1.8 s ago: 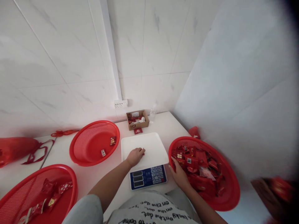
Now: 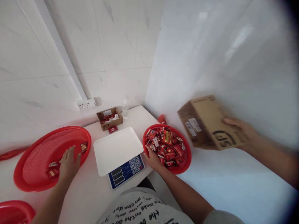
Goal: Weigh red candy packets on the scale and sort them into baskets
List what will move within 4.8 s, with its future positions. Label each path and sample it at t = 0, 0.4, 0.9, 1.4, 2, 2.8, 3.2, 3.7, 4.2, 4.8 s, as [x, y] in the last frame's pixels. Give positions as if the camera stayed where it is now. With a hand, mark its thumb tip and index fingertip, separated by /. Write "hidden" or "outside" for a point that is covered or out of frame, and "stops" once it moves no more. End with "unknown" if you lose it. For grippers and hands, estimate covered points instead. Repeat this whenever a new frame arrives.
large red and yellow snack packet: [167, 136] [167, 136] [171, 133] [143, 162] [117, 148] stops
red candy packet with dark lettering: hidden hidden hidden hidden hidden [150, 136] [119, 138] stops
small white and red candy: hidden hidden hidden hidden hidden hidden hidden hidden [150, 142] [135, 145]
left hand: [79, 153]/[74, 145] [114, 167]/[112, 160] [130, 165]/[127, 159] [147, 161]/[143, 165] [112, 155]/[106, 156] [106, 168]/[108, 169] [106, 171]/[107, 171] [110, 173]/[112, 173] [109, 174]/[111, 174] [107, 175]/[109, 175]
right hand: [146, 153]/[145, 145] [155, 145]/[153, 138] [174, 135]/[172, 129] [148, 158]/[142, 154] [153, 139]/[153, 133] [148, 136]/[148, 134] [144, 148]/[145, 140] [151, 148]/[148, 144] [155, 143]/[152, 142] [136, 146]/[133, 146]

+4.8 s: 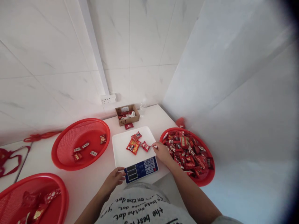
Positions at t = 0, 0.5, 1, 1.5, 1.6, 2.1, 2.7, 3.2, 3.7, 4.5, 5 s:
small white and red candy: [153, 146] [136, 147] stops
small orange-red candy packet: hidden hidden hidden hidden hidden [166, 146] [145, 147] [122, 144] stops
left hand: [126, 171]/[125, 170] [125, 172]/[124, 170] [127, 172]/[126, 170] [126, 173]/[126, 171] [126, 173]/[125, 171] [127, 173]/[127, 171] [127, 173]/[126, 172] [127, 173]/[126, 172] [127, 171]/[127, 167] [147, 153]/[141, 137] [146, 149]/[139, 136]
right hand: [154, 147]/[151, 147] [154, 147]/[152, 141] [165, 152]/[162, 147] [162, 142]/[161, 143] [161, 140]/[160, 142] [167, 146]/[165, 146] [148, 147]/[145, 145] [147, 152]/[143, 148] [159, 153]/[158, 146] [159, 155]/[157, 147] [159, 155]/[157, 147]

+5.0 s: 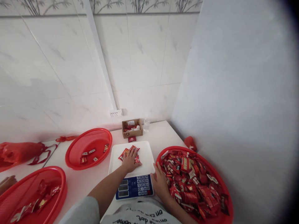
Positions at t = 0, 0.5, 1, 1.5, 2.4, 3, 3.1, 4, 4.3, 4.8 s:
large red and yellow snack packet: [125, 154] [124, 154] [123, 153] [125, 152] [130, 154] stops
red candy packet with dark lettering: [135, 149] [135, 151] [136, 154] [135, 155] [135, 164] [132, 168] stops
red candy packet with white face logo: [137, 161] [135, 163] [131, 165] hidden hidden [118, 161] stops
left hand: [141, 164]/[137, 149] [138, 167]/[137, 151] [136, 166]/[139, 156] [134, 153]/[128, 148] [134, 161]/[132, 151] [106, 168]/[106, 159] [100, 169]/[99, 161] [85, 166]/[86, 169] [88, 163]/[90, 165] [86, 167]/[89, 166]

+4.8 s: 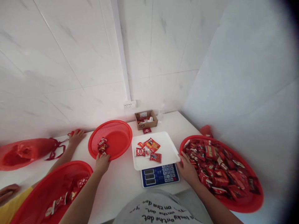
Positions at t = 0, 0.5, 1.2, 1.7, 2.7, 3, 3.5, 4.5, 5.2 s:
large red and yellow snack packet: [152, 145] [152, 145] [152, 145] [152, 145] [155, 145] [155, 146] stops
left hand: [109, 160]/[110, 158] [119, 162]/[120, 152] [139, 155]/[141, 151] [150, 155]/[147, 146] [157, 154]/[153, 144] [155, 155]/[152, 144] [158, 150]/[152, 142] [160, 153]/[156, 142] [159, 154]/[157, 144]

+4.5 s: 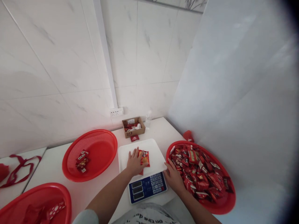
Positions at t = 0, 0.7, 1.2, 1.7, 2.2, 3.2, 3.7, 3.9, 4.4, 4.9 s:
small white and red candy: hidden hidden hidden hidden hidden hidden hidden [129, 167] [129, 164] [126, 161]
left hand: [147, 163]/[143, 151] [147, 164]/[144, 153] [144, 172]/[142, 157] [141, 168]/[140, 155] [138, 178]/[140, 169] [131, 175]/[139, 171] [135, 170]/[139, 167] [131, 167]/[132, 162] [131, 164]/[132, 161] [128, 164]/[129, 161]

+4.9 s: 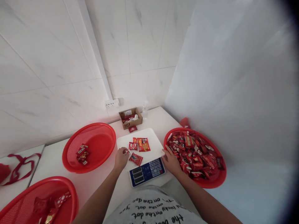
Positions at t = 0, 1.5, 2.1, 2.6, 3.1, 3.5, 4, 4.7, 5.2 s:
red candy packet with dark lettering: [136, 159] [136, 159] [136, 159] [136, 159] [136, 159] [136, 159] [138, 157] [138, 152] [138, 150]
small white and red candy: [125, 151] [141, 153] [143, 153] [143, 152] [138, 149] [135, 155] [133, 154] hidden hidden
left hand: [127, 153]/[128, 151] [138, 154]/[139, 154] [141, 153]/[141, 152] [144, 156]/[144, 151] [137, 152]/[139, 149] [134, 158]/[136, 153] [134, 161]/[139, 154] [138, 156]/[140, 152] [143, 156]/[141, 144]

